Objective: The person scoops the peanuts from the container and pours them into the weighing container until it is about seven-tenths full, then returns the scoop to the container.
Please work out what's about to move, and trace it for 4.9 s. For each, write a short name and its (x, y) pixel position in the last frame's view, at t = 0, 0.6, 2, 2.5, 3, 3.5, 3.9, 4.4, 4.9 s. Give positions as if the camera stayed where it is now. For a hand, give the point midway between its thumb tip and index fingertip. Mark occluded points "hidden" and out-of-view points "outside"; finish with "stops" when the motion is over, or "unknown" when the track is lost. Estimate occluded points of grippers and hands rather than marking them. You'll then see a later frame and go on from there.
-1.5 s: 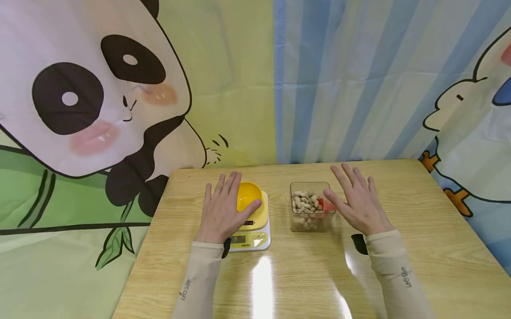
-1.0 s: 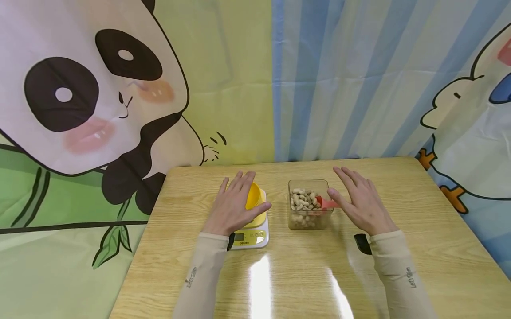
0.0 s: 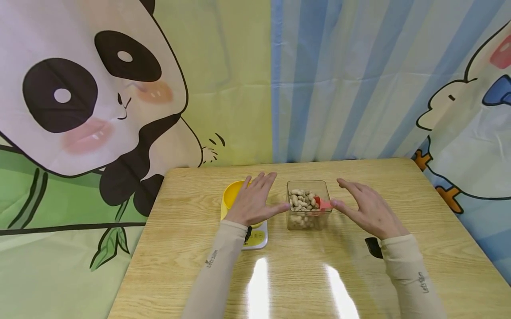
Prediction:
pink plastic scoop: (320, 203) (321, 203) (323, 196) stops
left hand: (281, 189) (292, 193) (298, 195) (297, 195) (297, 195) (297, 195) (297, 195) (295, 191) (284, 183)
right hand: (334, 191) (332, 206) (328, 198) (328, 195) (332, 195) stops

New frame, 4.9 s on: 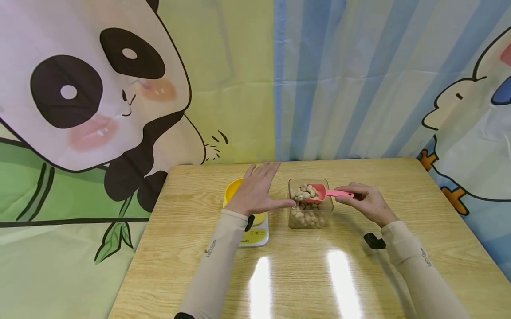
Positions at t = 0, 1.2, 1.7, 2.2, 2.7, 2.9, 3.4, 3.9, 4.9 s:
pink plastic scoop: (325, 192) (325, 192) (326, 192) (329, 189) (331, 184) (327, 180) (301, 173) (278, 174) (268, 184)
scoopful of peanuts: (306, 192) (307, 192) (307, 192) (309, 190) (312, 184) (308, 179) (283, 173) (262, 174) (254, 189)
left hand: (285, 181) (239, 191) stops
right hand: (337, 195) (337, 195) (338, 195) (341, 192) (344, 187) (339, 182) (314, 174) (290, 174) (276, 183)

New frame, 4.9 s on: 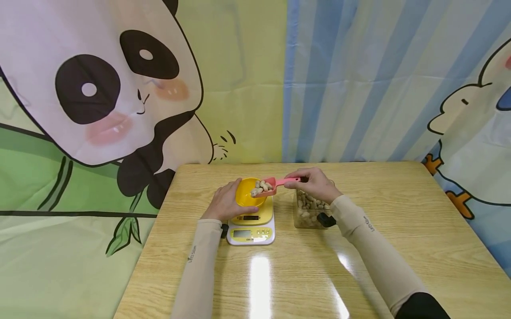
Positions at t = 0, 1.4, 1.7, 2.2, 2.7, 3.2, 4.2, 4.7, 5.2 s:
pink plastic scoop: (275, 183) (285, 179) (301, 175) (324, 179) (336, 189) stops
scoopful of peanuts: (261, 188) (251, 199) stops
left hand: (247, 193) (248, 193) (248, 193) (248, 194) (248, 194) (248, 194) (278, 189) (296, 196) (305, 196)
right hand: (283, 183) (295, 178) (313, 175) (337, 180) (348, 190) (345, 190) (340, 194) stops

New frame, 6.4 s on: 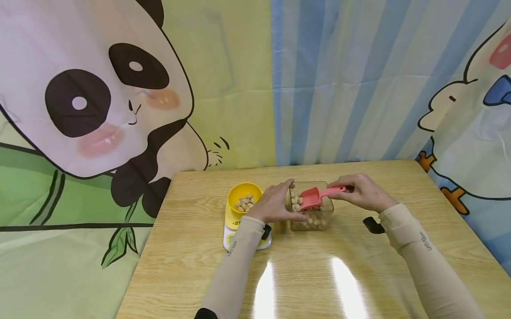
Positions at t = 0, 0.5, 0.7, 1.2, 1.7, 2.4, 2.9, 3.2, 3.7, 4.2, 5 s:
left hand: (300, 200) (300, 200) (300, 200) (300, 200) (301, 201) (300, 200) (300, 200) (301, 201) (300, 199) (289, 193) (247, 195)
right hand: (327, 195) (324, 197) (324, 196) (325, 196) (322, 199) (323, 199) (316, 199) (319, 200) (322, 201) stops

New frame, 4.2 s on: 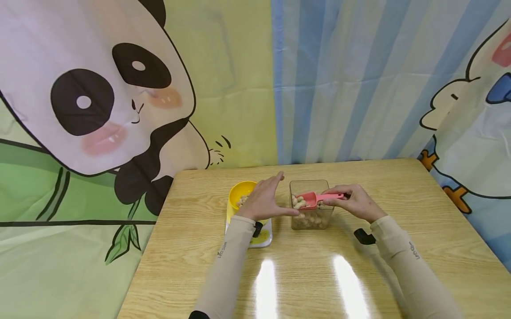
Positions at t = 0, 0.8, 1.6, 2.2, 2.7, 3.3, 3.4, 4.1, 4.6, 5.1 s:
pink plastic scoop: (317, 198) (317, 199) (320, 198) (321, 196) (321, 196) (323, 194) (324, 193) (329, 189) (326, 181) (314, 177)
scoopful of peanuts: (299, 203) (299, 202) (300, 200) (301, 197) (301, 198) (303, 195) (305, 194) (309, 189) (305, 181) (294, 177)
left hand: (290, 191) (248, 194) (242, 197) stops
right hand: (324, 200) (324, 200) (327, 198) (329, 196) (328, 196) (331, 195) (333, 195) (337, 190) (335, 183) (323, 178)

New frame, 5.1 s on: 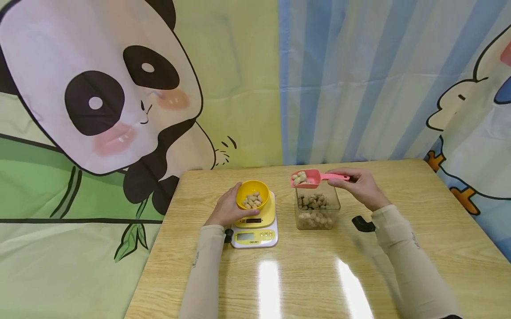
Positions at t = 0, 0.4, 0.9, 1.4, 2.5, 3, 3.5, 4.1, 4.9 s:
pink plastic scoop: (320, 177) (305, 174) (284, 174) (276, 182) (277, 184) (304, 174) (325, 179) (337, 184) (336, 188)
scoopful of peanuts: (299, 177) (284, 175) (265, 176) (259, 185) (253, 193) stops
left hand: (248, 197) (248, 197) (248, 196) (247, 196) (247, 197) (247, 196) (247, 196) (247, 196) (255, 189)
right hand: (329, 178) (314, 174) (292, 173) (281, 180) (281, 183) (311, 174) (333, 179) (343, 184) (341, 189)

